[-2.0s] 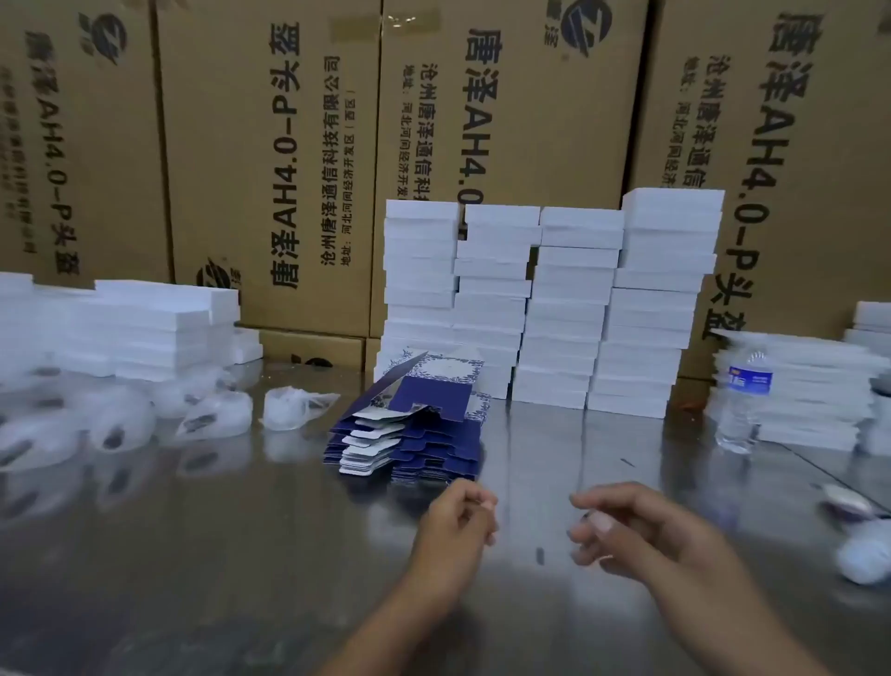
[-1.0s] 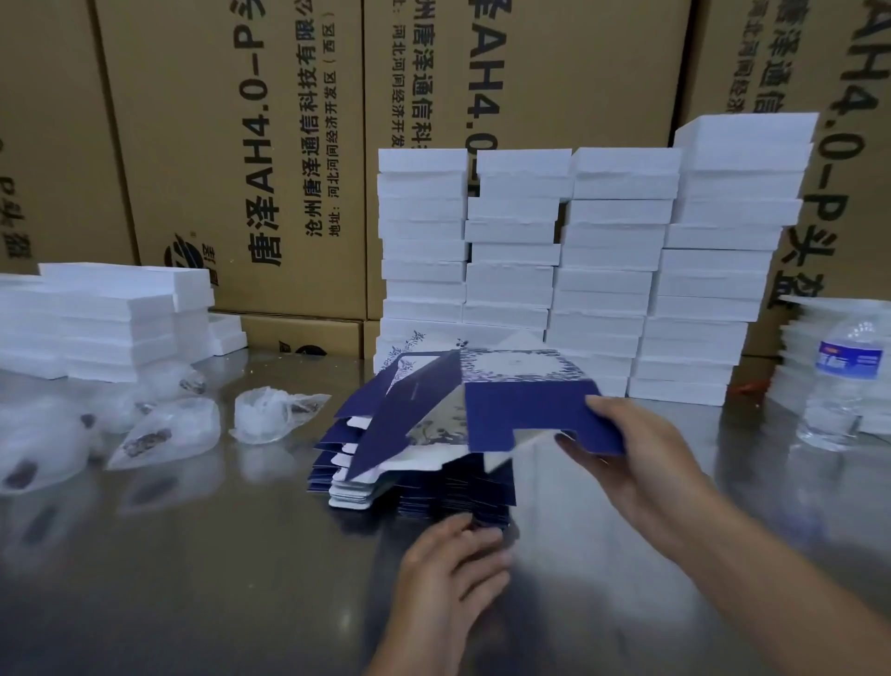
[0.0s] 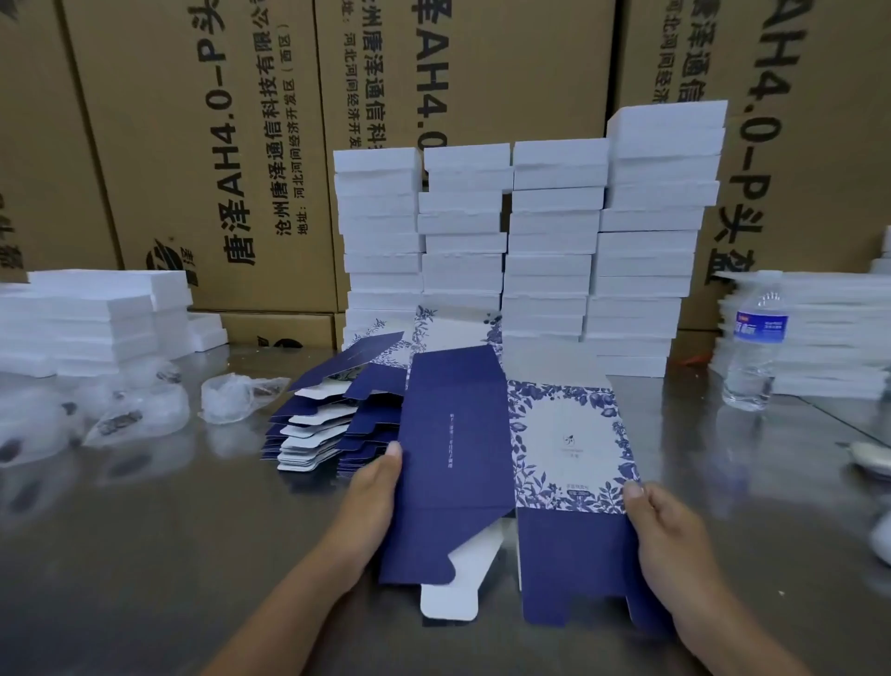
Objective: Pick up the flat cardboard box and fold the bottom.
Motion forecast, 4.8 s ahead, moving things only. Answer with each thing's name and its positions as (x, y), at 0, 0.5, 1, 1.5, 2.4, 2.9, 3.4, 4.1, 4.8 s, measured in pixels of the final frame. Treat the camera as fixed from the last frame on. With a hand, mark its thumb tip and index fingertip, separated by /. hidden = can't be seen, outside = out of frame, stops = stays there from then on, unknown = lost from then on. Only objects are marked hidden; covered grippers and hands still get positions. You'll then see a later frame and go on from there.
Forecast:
blue and white floral cardboard box: (507, 467) (498, 488) (493, 521) (488, 537) (517, 529) (596, 520) (521, 547) (506, 536) (505, 499)
left hand: (402, 442)/(437, 465) (397, 449)/(426, 472) (392, 454)/(421, 472) (381, 451)/(411, 471) unknown
right hand: (623, 480)/(618, 520) (619, 482)/(611, 513) (611, 478)/(609, 514) (606, 487)/(596, 516) (629, 474)/(617, 512) unknown

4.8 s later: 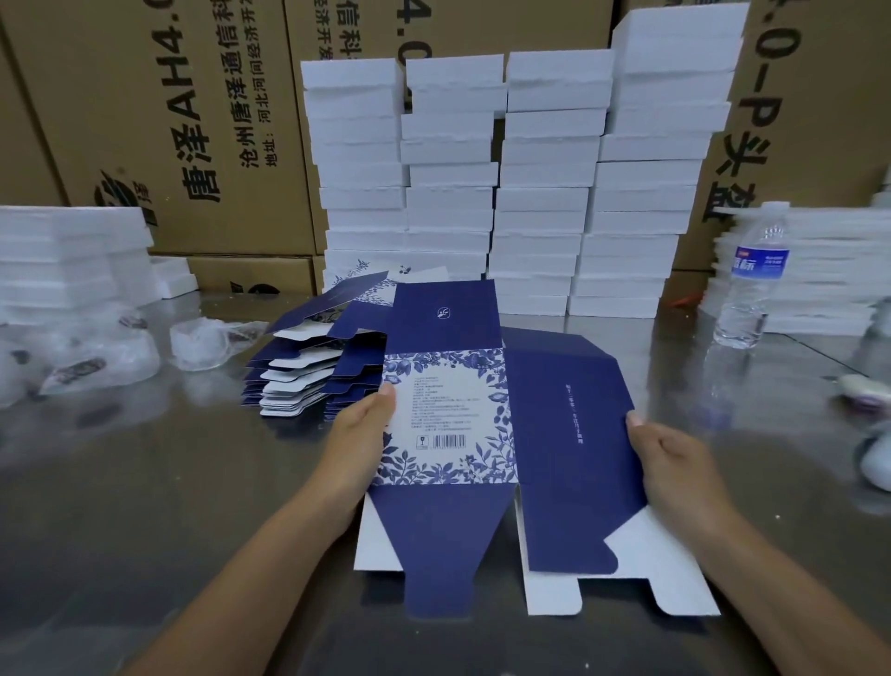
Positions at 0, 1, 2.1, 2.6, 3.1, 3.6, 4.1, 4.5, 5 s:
blue and white floral cardboard box: (510, 435) (507, 392) (500, 402) (543, 391) (494, 388) (490, 392) (500, 394) (502, 383) (512, 342)
left hand: (389, 379)/(422, 398) (391, 384)/(431, 410) (407, 380)/(442, 409) (495, 484)/(479, 385) (478, 451)/(437, 373) (475, 419)/(449, 370) (437, 405)/(451, 398) (448, 402)/(456, 389) (474, 403)/(484, 423)
right hand: (626, 409)/(619, 464) (629, 404)/(617, 446) (536, 505)/(561, 397) (629, 399)/(591, 418) (590, 417)/(524, 425) (606, 402)/(604, 470) (552, 440)/(576, 394) (564, 419)/(572, 479) (566, 415)/(584, 472)

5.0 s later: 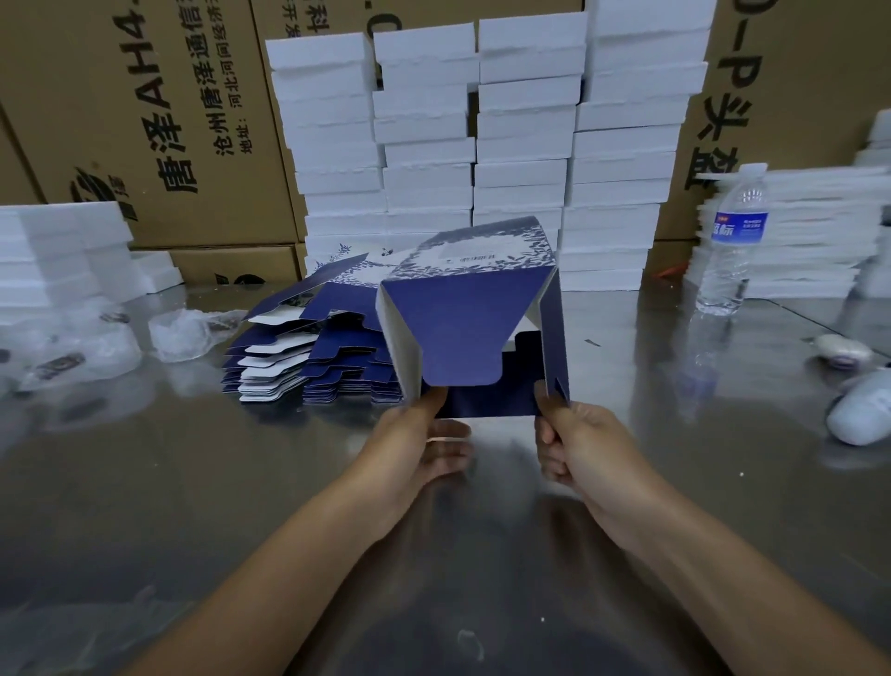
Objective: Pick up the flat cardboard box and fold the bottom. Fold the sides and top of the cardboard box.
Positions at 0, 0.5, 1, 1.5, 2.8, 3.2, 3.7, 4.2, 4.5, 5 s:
blue and white floral cardboard box: (476, 315) (515, 305) (478, 313) (457, 324) (448, 356) (451, 368) (472, 369) (463, 370) stops
left hand: (442, 378)/(454, 397) (466, 394)/(461, 428) (481, 392)/(481, 436) (473, 389)/(467, 419) (454, 359)/(376, 286) (430, 340)/(402, 319) (448, 354)/(434, 333) (432, 347)/(421, 331) (437, 351)/(423, 331) (422, 345)/(415, 330)
right hand: (532, 384)/(547, 438) (526, 398)/(542, 444) (492, 387)/(484, 439) (505, 373)/(516, 423) (487, 367)/(505, 328) (517, 366)/(524, 371) (537, 354)/(538, 382) (513, 386)/(529, 423) (514, 379)/(534, 421) (503, 401)/(523, 432)

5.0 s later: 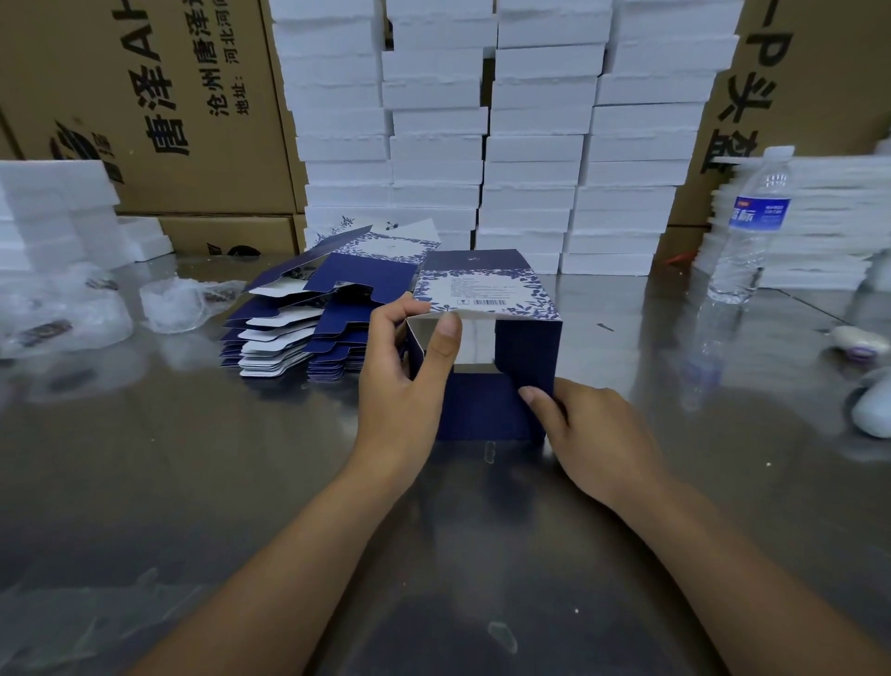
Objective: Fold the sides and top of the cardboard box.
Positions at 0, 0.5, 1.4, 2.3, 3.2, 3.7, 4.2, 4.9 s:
blue and white floral cardboard box: (486, 346) (476, 350) (459, 343) (527, 357) (510, 362) (523, 360) (521, 357) (526, 351)
left hand: (453, 320)/(441, 304) (433, 304)/(427, 303) (383, 294)/(397, 300) (462, 336)/(463, 273) (445, 343)/(439, 362) (476, 360)/(438, 398) (472, 376)/(443, 400) (476, 418)/(451, 426)
right hand: (525, 383)/(543, 416) (508, 406)/(551, 437) (504, 405)/(549, 440) (568, 316)/(570, 319) (534, 359)/(532, 325) (540, 330)/(549, 317) (534, 378)/(547, 318) (558, 384)/(565, 306)

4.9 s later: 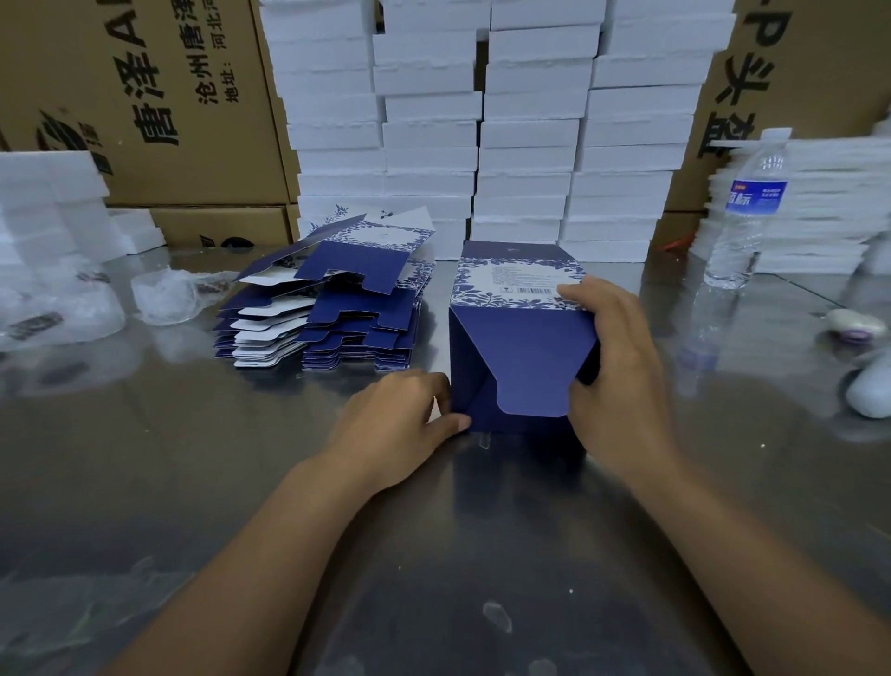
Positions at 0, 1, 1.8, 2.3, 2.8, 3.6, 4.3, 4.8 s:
blue and white floral cardboard box: (521, 336) (523, 340) (495, 354) (497, 352) stops
left hand: (471, 405)/(446, 412) (470, 331)/(472, 279) (488, 323)/(492, 316) (462, 314)/(470, 309) (455, 322)/(461, 295) (439, 312)/(458, 300) (444, 333)/(424, 282) (464, 349)/(438, 280)
right hand: (553, 369)/(560, 290) (528, 327)/(548, 295) (504, 328)/(501, 318) (517, 326)/(525, 316) (537, 323)/(532, 313) (562, 311)/(539, 293) (543, 333)/(548, 302) (525, 349)/(553, 292)

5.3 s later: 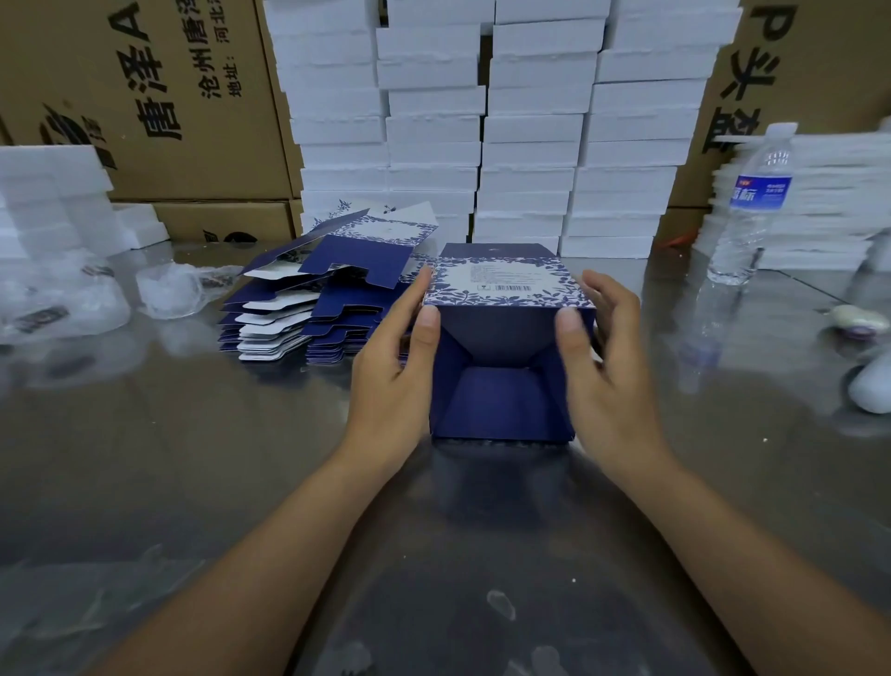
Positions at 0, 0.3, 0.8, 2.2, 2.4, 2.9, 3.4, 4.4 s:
blue and white floral cardboard box: (504, 343) (483, 332) (483, 302) (491, 247) (497, 262) (552, 270) (549, 268) (481, 260)
left hand: (434, 305)/(436, 262) (388, 282)/(413, 262) (366, 307)/(406, 310) (508, 342)/(402, 211) (541, 360)/(408, 204) (576, 402)/(463, 216) (571, 403)/(460, 218) (482, 310)/(454, 246)
right hand: (560, 309)/(577, 269) (576, 304)/(570, 293) (591, 284)/(566, 299) (541, 328)/(503, 288) (503, 334)/(470, 291) (491, 325)/(486, 314) (494, 333)/(489, 307) (490, 358)/(509, 277)

